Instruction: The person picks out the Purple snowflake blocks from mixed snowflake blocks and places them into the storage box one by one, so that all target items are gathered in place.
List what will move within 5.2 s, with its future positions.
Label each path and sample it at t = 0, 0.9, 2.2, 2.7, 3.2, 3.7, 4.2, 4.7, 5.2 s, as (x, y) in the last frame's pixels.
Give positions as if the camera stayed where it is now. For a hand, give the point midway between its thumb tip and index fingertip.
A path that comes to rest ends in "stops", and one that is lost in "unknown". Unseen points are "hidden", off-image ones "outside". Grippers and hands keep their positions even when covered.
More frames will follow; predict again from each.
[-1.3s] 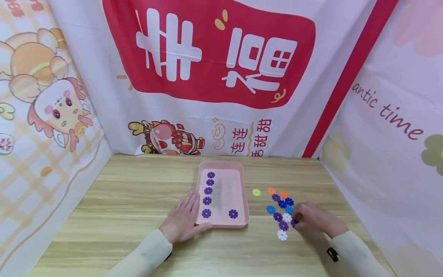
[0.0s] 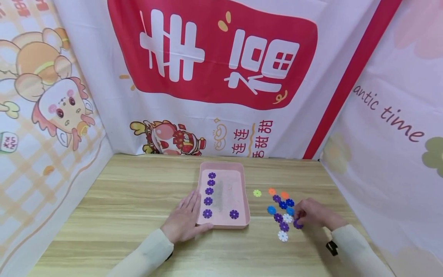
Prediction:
purple snowflake block: (298, 224) (268, 193) (232, 203) stops
right hand: (292, 223) (263, 191) (227, 198) (227, 198) (238, 190) (267, 197) (282, 214) (281, 227) (280, 228)

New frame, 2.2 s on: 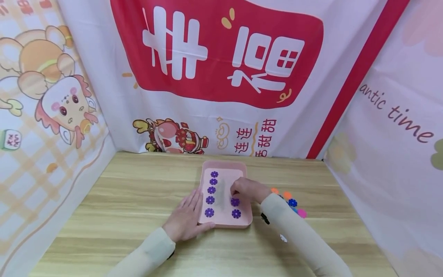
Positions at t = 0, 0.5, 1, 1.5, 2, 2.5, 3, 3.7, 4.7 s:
purple snowflake block: (287, 227) (287, 227) (287, 227) (287, 227) (287, 227) (287, 227) (287, 226) (288, 228) (259, 192)
right hand: (229, 198) (230, 198) (240, 190) (269, 197) (285, 214) (284, 227) (283, 228) (283, 226) (254, 191)

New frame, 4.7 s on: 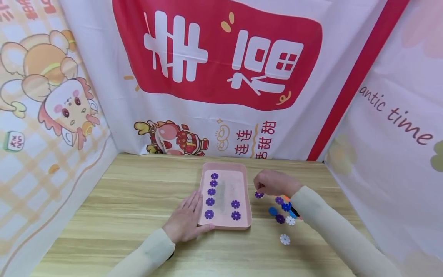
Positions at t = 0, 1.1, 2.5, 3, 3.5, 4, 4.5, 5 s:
purple snowflake block: (259, 194) (234, 194) stops
purple snowflake block: (280, 219) (280, 219) (280, 219) (279, 219) (270, 199) (242, 183) (233, 183) (233, 186)
right hand: (254, 192) (230, 190) (276, 220) (276, 218) (265, 198) (239, 181) (230, 180) (232, 178)

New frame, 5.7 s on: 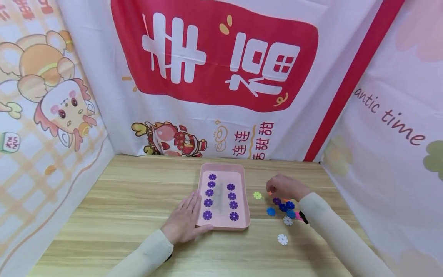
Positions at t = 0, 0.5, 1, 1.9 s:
purple snowflake block: (277, 201) (277, 200) (276, 201) (239, 172)
right hand: (265, 196) (271, 201) (271, 200) (237, 171)

